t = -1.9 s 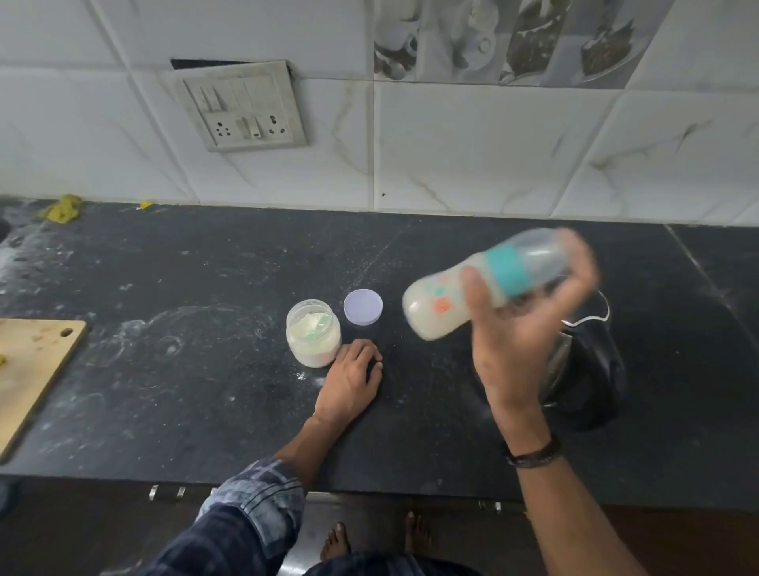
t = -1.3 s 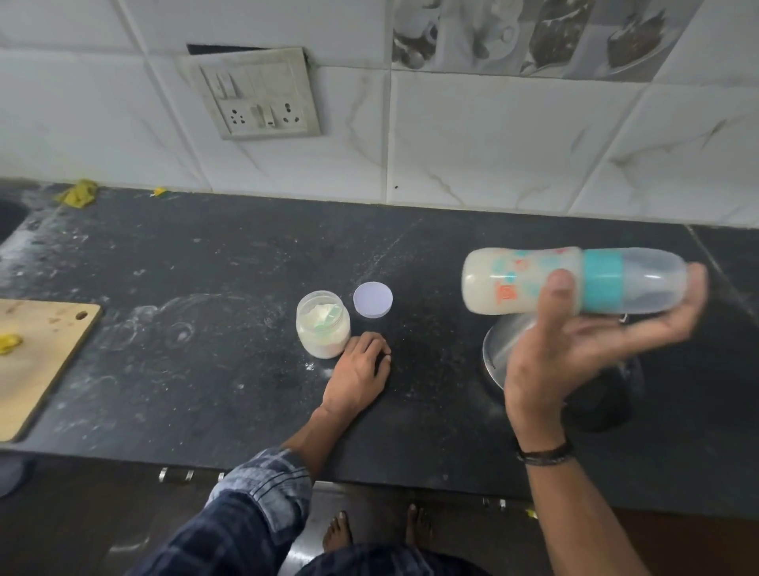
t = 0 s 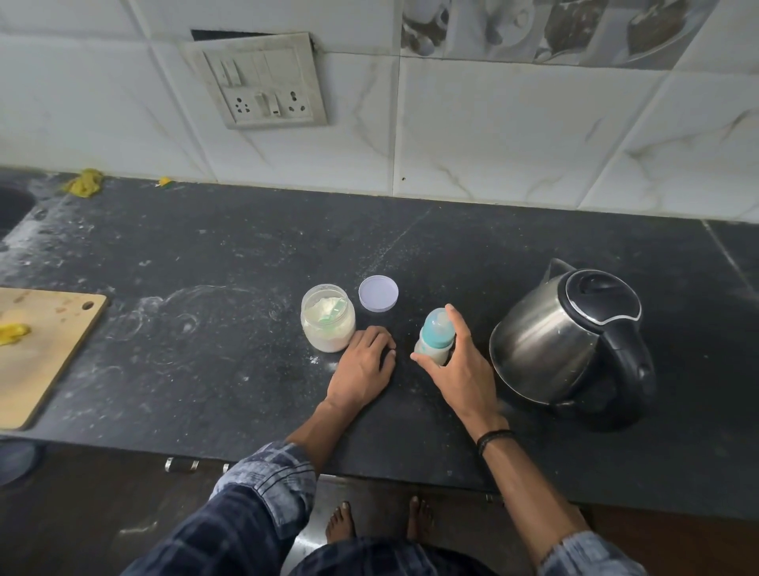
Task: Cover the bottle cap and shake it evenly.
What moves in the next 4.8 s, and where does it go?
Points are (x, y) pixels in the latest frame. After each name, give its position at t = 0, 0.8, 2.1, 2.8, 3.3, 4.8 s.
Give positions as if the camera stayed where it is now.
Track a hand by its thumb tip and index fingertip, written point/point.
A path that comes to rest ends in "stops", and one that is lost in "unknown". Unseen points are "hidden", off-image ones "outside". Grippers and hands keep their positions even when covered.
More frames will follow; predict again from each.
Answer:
baby bottle with teal collar: (434, 336) (499, 247) (529, 247) (547, 244) (572, 243) (512, 249)
right hand: (411, 359)/(450, 305) (465, 256)/(577, 170) (496, 247)/(615, 194) (513, 238)/(626, 204) (523, 237)/(655, 217) (484, 252)/(601, 186)

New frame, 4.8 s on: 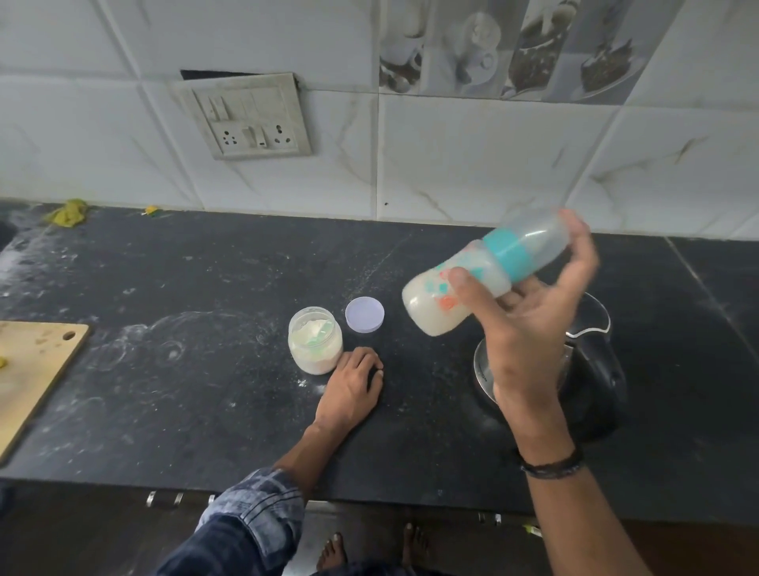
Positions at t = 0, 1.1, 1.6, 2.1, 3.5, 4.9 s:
baby bottle with teal collar: (484, 270) (512, 281) (598, 272) (466, 300) (476, 291) (420, 349)
right hand: (458, 273)/(558, 212) (480, 284)/(600, 235) (533, 271)/(676, 260) (435, 317)/(520, 231) (460, 284)/(562, 236) (401, 360)/(423, 301)

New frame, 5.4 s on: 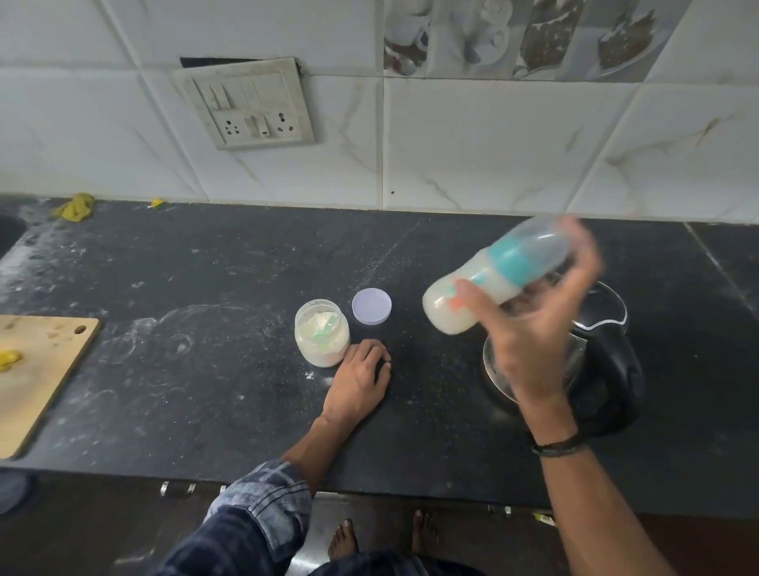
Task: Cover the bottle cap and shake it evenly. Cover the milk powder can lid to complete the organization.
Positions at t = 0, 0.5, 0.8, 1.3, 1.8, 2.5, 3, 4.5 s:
baby bottle with teal collar: (496, 274) (595, 235) (631, 225) (497, 263) (567, 226) (420, 331) (421, 335) (417, 328)
left hand: (383, 364)/(384, 361) (383, 363)/(384, 360) (383, 363)/(384, 360) (385, 363)/(384, 360) (385, 363)/(384, 360) (385, 363)/(384, 360) (384, 365)/(385, 359) (315, 357)/(292, 320)
right hand: (462, 286)/(562, 219) (531, 242)/(663, 211) (557, 217)/(655, 207) (478, 261)/(590, 207) (520, 228)/(650, 190) (404, 351)/(424, 288) (404, 359)/(428, 296) (361, 333)/(370, 308)

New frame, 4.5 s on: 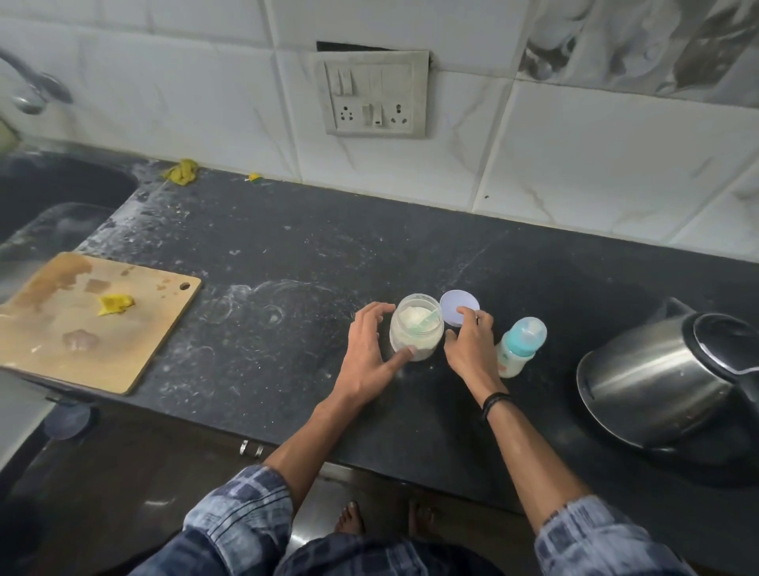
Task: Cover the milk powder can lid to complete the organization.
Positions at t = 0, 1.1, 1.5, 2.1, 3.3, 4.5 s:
round lavender lid: (459, 306) (460, 294) (450, 304) (420, 310) stops
left hand: (415, 350)/(394, 310) (430, 342)/(400, 296) stops
right hand: (450, 333)/(460, 310) (454, 315)/(457, 269) (447, 326)/(438, 260) (417, 345)/(403, 279) (416, 331)/(410, 284) (414, 332)/(410, 289)

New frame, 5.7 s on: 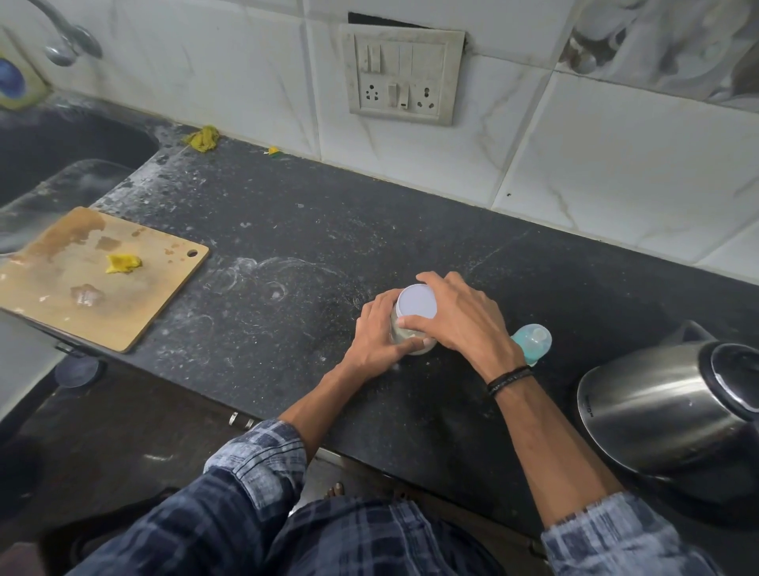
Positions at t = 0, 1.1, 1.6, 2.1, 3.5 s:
right hand: (402, 319)/(421, 273) (406, 310)/(427, 263) (407, 319)/(418, 269) (405, 311)/(431, 269) (404, 320)/(433, 288)

